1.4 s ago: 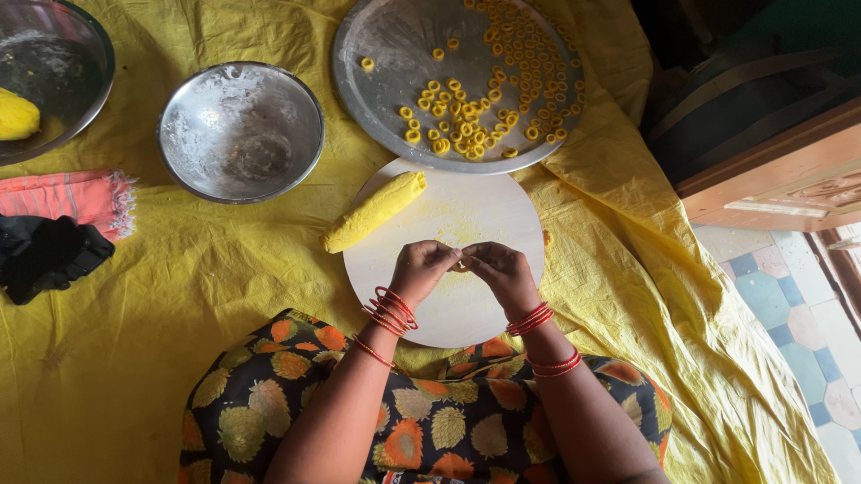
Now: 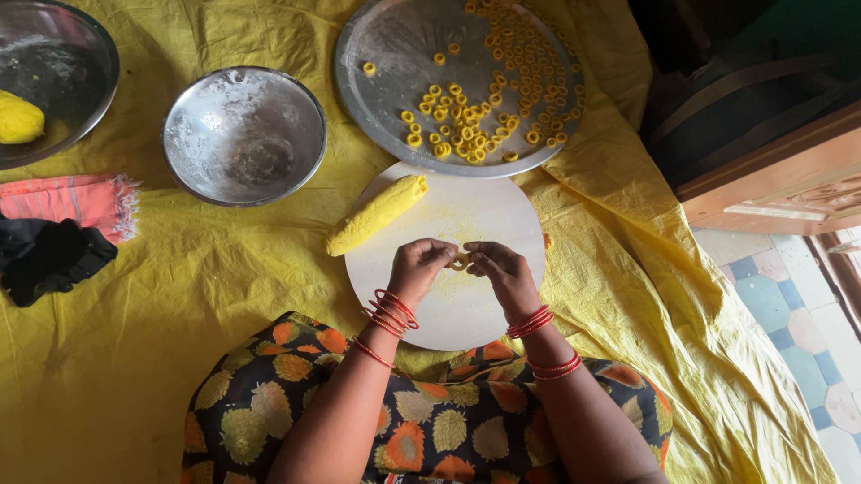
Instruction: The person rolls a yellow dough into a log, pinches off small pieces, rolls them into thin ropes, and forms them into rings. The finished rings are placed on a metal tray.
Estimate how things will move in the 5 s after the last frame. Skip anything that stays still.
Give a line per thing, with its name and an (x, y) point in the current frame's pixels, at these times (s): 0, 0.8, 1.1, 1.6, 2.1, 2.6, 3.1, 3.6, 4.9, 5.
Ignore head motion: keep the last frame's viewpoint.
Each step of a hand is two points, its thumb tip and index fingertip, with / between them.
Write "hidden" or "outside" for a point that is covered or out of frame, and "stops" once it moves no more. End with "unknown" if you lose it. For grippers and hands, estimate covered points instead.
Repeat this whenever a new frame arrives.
small yellow dough ring: (459, 261) (492, 230) hidden hidden hidden hidden hidden hidden hidden hidden
small lump of yellow dough: hidden hidden hidden hidden (422, 190) (452, 183) (498, 230) (454, 203) hidden hidden
left hand: (453, 252)/(454, 252) (431, 235)/(430, 224) (410, 223)/(403, 211) (364, 216)/(337, 206) (383, 221)/(338, 219) (380, 221)/(340, 220) (398, 221)/(353, 203) (394, 223)/(345, 207) (496, 306)/(496, 296) (568, 414)/(565, 369)
right hand: (475, 255)/(467, 248) (497, 227)/(492, 220) (518, 153)/(521, 151) (431, 188)/(432, 175) (415, 190)/(419, 191) (451, 183)/(451, 183) (520, 214)/(501, 225) (460, 183)/(453, 204) (479, 280)/(472, 270) (468, 277)/(461, 274)

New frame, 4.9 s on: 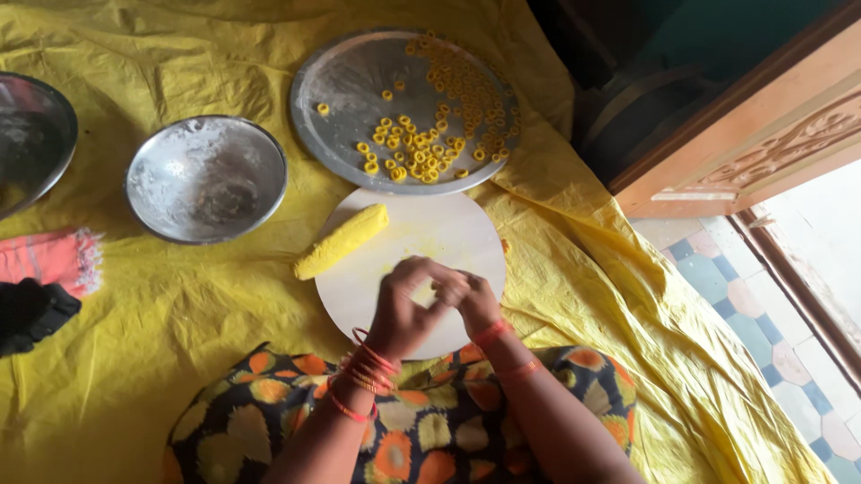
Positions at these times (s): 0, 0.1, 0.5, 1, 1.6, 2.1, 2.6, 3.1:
small lump of yellow dough: hidden hidden hidden hidden (433, 281) (445, 252) (435, 270) (434, 277)
left hand: (458, 288)/(457, 279) (524, 357)/(516, 317) (679, 483)/(702, 448) (659, 483)/(666, 454) (636, 464)/(633, 444) (473, 330)/(470, 327) (431, 280)/(434, 260) (426, 277)/(427, 268)
right hand: (446, 283)/(439, 276) (436, 281)/(429, 281) (432, 287)/(428, 294) (432, 291)/(428, 294) (435, 279)/(430, 284) (453, 268)/(444, 250) (439, 273)/(434, 274) (440, 277)/(438, 278)

